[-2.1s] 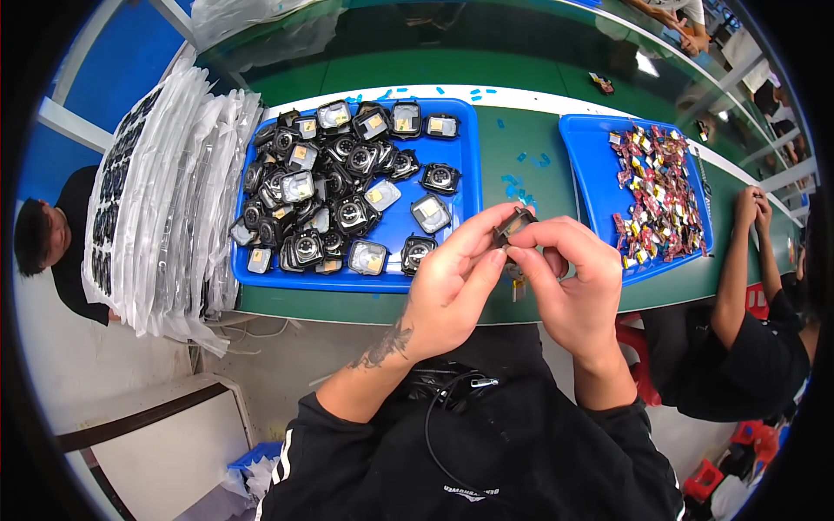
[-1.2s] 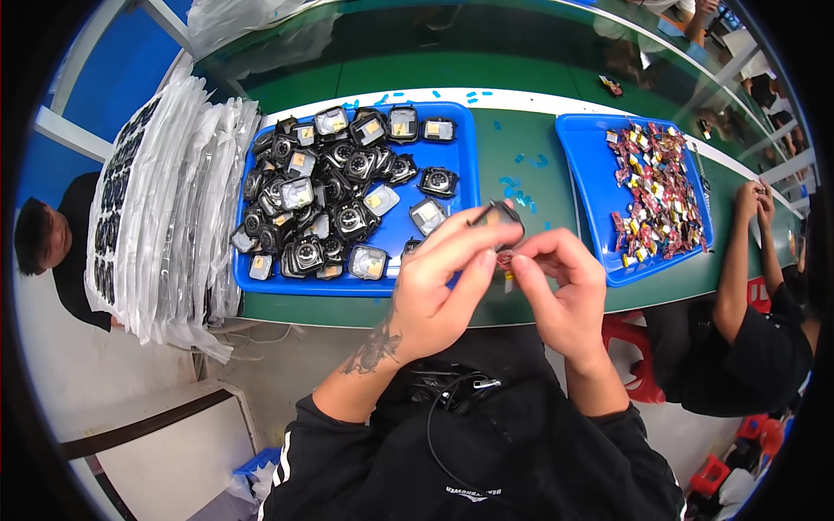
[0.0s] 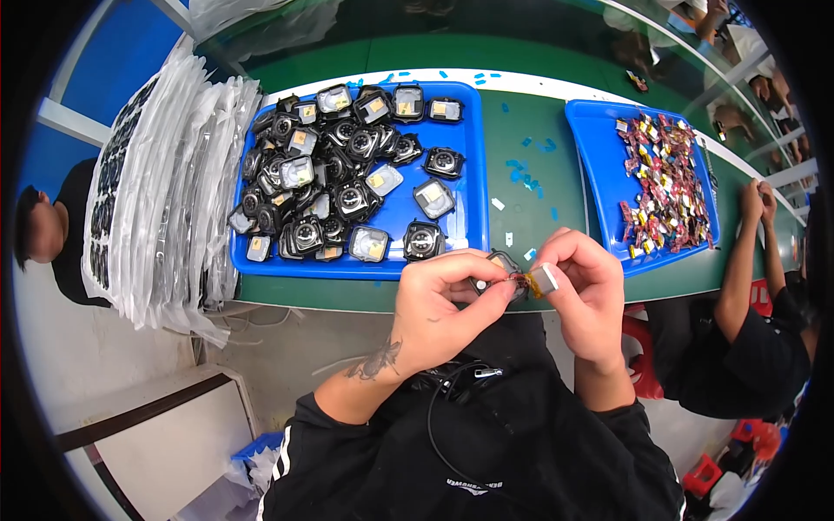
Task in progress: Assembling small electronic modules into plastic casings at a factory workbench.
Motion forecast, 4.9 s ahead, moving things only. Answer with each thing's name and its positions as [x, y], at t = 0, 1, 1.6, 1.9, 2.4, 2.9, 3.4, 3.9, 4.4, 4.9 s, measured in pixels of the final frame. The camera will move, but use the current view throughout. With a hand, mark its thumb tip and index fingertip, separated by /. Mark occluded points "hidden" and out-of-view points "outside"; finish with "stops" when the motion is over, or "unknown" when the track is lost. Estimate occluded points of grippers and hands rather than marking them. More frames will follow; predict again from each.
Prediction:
black watch casing: [504, 271] [497, 259] [499, 264] [485, 249] [487, 74] [511, 42] stops
red circuit board with battery: [532, 280] [516, 262] [522, 261] [510, 250] [496, 64] [516, 40] stops
black watch casing frame: [370, 244] [370, 244] [370, 244] [370, 244] [372, 247] [380, 247] [430, 187] [288, 229] [319, 261] [384, 253]
watch back cover: [370, 244] [370, 244] [370, 244] [370, 244] [372, 247] [380, 247] [432, 186] [423, 198] [405, 205] [437, 303]
left hand: [505, 290]/[508, 280] [505, 283]/[512, 240] [502, 283]/[516, 242] [508, 271]/[493, 199] [369, 246]/[374, 204] [377, 252]/[386, 228] [420, 181]/[413, 172] [248, 225]/[279, 212] [295, 240]/[318, 229] [346, 229]/[395, 207]
right hand: [533, 273]/[535, 273] [528, 269]/[537, 257] [519, 271]/[535, 257] [519, 259]/[538, 215] [515, 79]/[511, 67] [519, 44]/[534, 39] [627, 109]/[626, 105] [433, 216]/[441, 196] [412, 171]/[414, 170] [461, 307]/[458, 295]

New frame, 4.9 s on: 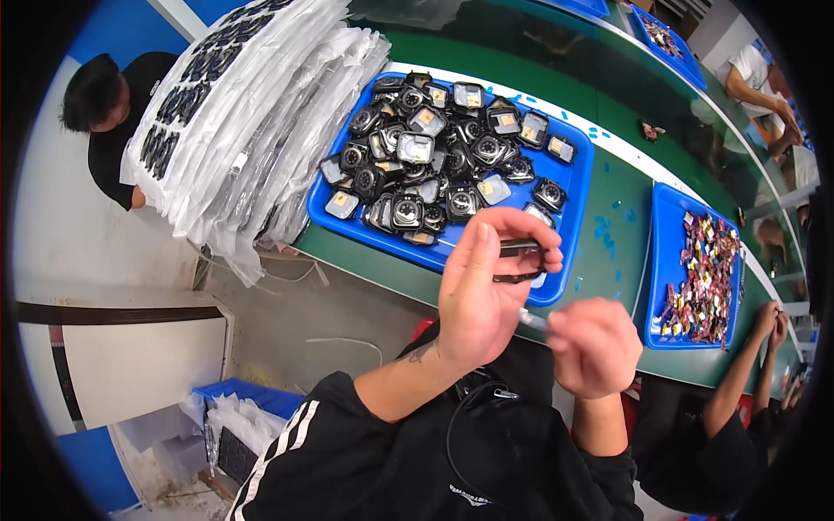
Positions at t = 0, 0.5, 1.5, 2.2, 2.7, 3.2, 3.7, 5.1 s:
black watch casing frame: [517, 260] [537, 297] [550, 302] [568, 298] [566, 301] [574, 325] [564, 309] [560, 283]
watch back cover: [533, 319] [541, 306] [549, 313] [567, 310] [566, 311] [572, 321] [566, 315] [560, 294]
left hand: [475, 224]/[525, 222] [487, 269]/[543, 276] [514, 291]/[547, 253] [544, 302]/[582, 274] [550, 299]/[568, 281] [564, 349]/[583, 283] [558, 322]/[576, 287] [531, 283]/[558, 266]
right hand: [539, 329]/[550, 317] [538, 316]/[562, 298] [555, 302]/[585, 293] [564, 315]/[571, 289] [552, 318]/[562, 295] [552, 332]/[572, 303] [555, 328]/[575, 298] [543, 306]/[578, 284]

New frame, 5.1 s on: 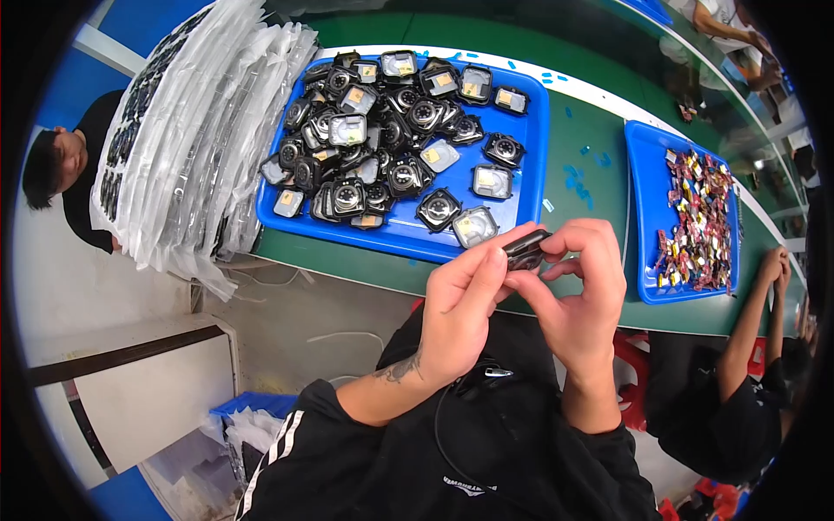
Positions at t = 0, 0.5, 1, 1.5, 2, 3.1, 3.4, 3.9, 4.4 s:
black watch casing frame: [524, 246] [522, 264] [518, 252] [532, 257] [538, 276] [528, 312] [521, 308] [554, 265] [549, 254]
watch back cover: [525, 259] [534, 314] [585, 299] [538, 282] [543, 283] [528, 312] [521, 306] [552, 261] [549, 254]
left hand: [490, 250]/[524, 227] [473, 269]/[525, 224] [467, 245]/[514, 214] [489, 264]/[529, 230] [515, 288]/[543, 248] [531, 328]/[511, 296] [538, 314]/[543, 285] [562, 262]/[552, 241] [562, 266]/[550, 238]
right hand: [512, 274]/[548, 245] [530, 337]/[544, 337] [575, 309]/[610, 276] [528, 290]/[564, 268] [524, 292]/[578, 269] [520, 318]/[535, 294] [568, 300]/[582, 276] [678, 272]/[683, 271] [683, 257]/[684, 267]

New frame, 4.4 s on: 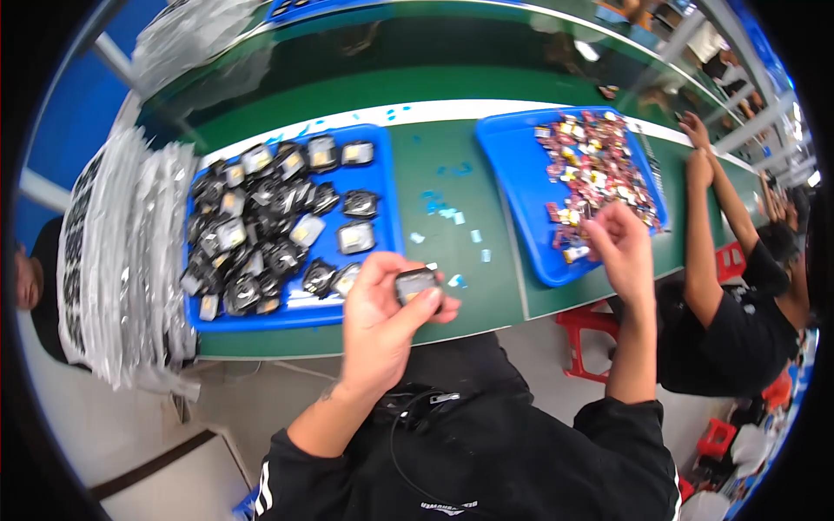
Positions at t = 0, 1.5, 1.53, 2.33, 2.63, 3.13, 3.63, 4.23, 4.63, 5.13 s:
black watch casing frame: [417, 285] hidden hidden [416, 302] [405, 314] [387, 278] [396, 257] [421, 274] [409, 269] [419, 262]
watch back cover: [417, 285] hidden hidden [415, 303] [405, 314] [387, 278] [397, 257] [422, 276] [409, 269] [419, 262]
red circuit board with battery: [581, 237] [456, 286] [463, 292] [456, 282] [447, 296] [490, 303] [427, 287] [422, 289] [416, 315] [422, 299]
left hand: [433, 292]/[414, 270] [448, 308]/[454, 269] [451, 310]/[455, 276] [454, 299]/[450, 294] [444, 312]/[442, 309] [390, 288]/[385, 238] [403, 279]/[393, 226] [412, 295]/[421, 248] [388, 283]/[398, 244] [402, 282]/[410, 240]
right hand: [588, 223]/[593, 231] [476, 286]/[493, 268] [475, 288]/[492, 270] [476, 280]/[478, 259] [476, 257]/[463, 236] [491, 287]/[495, 267] [445, 293]/[442, 278] [430, 292]/[433, 281] [433, 299]/[431, 289] [435, 292]/[430, 282]

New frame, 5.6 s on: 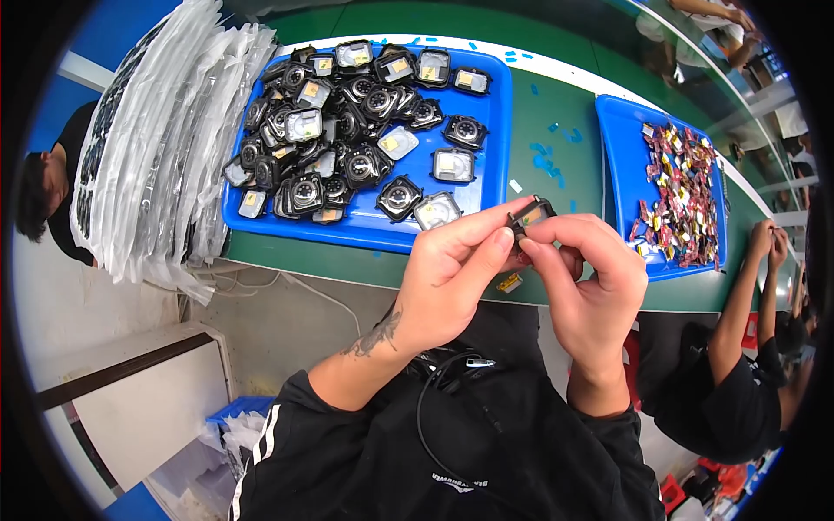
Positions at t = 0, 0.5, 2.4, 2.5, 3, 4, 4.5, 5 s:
black watch casing frame: [530, 218] [530, 219] [512, 234] [514, 238] [515, 265] [531, 253] [529, 257] [517, 1]
watch back cover: [530, 219] [530, 220] [512, 238] [514, 241] [515, 265] [531, 253] [529, 257] [517, 1]
red circuit board with battery: [513, 268] [514, 267] [521, 276] [523, 276] [521, 271] [528, 259] [517, 264] outside
left hand: [506, 235]/[525, 202] [506, 241]/[522, 201] [498, 265]/[524, 238] [498, 265]/[522, 237] [505, 286]/[508, 280] [512, 282]/[523, 231] [515, 278]/[507, 207] [420, 218]/[403, 168]
right hand: [537, 243]/[541, 234] [534, 244]/[538, 237] [537, 274]/[533, 254] [537, 276]/[532, 257] [545, 282]/[544, 269] [533, 275]/[572, 246] [528, 274]/[563, 228] [527, 24]/[544, 14]

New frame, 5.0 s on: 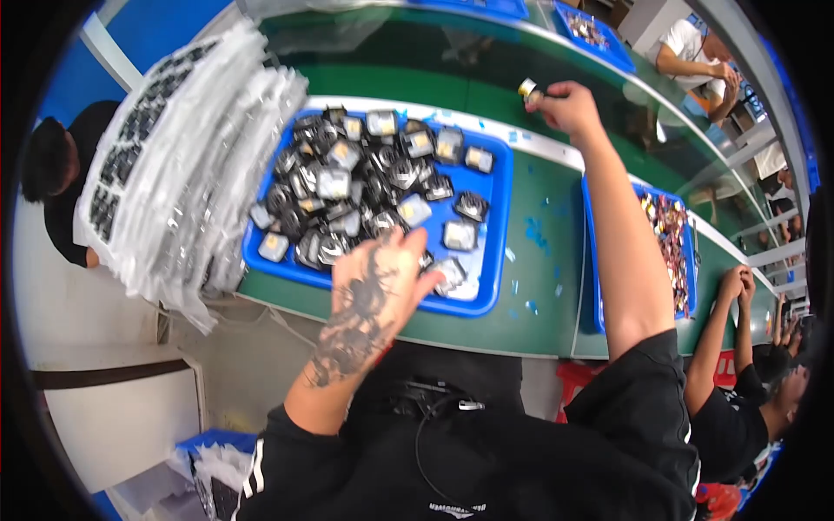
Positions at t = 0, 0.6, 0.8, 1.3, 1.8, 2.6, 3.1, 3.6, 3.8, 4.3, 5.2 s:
black watch casing frame: [534, 99] [577, 124] stops
watch back cover: [534, 99] [577, 124] stops
red circuit board with battery: [530, 94] [574, 120] stops
black watch casing: [438, 263] [438, 263] [454, 259] [454, 246] [503, 293] [487, 345] [473, 331] [501, 357] [512, 311] [549, 285] [552, 290]
red circuit board with battery: hidden hidden hidden [622, 297] [577, 326] [525, 332] [514, 325] [530, 369] [561, 335] [543, 335] [532, 312]
left hand: [430, 279]/[420, 235] [408, 291]/[423, 253] [409, 277]/[437, 238] [413, 241]/[427, 215] [494, 292]/[512, 278] [511, 344]/[514, 332] [502, 326]/[505, 328] [521, 377]/[529, 372] [500, 319]/[502, 270] [526, 311]/[525, 267] [522, 317]/[528, 272]
right hand: [533, 105]/[548, 96] [612, 103]/[615, 102] [637, 178]/[636, 175] [623, 300]/[629, 292] [584, 322]/[587, 313] [526, 336]/[538, 327] [557, 280]/[553, 263] [532, 363]/[531, 354] [591, 336]/[588, 323] [552, 320]/[554, 305] [535, 306]/[539, 296]

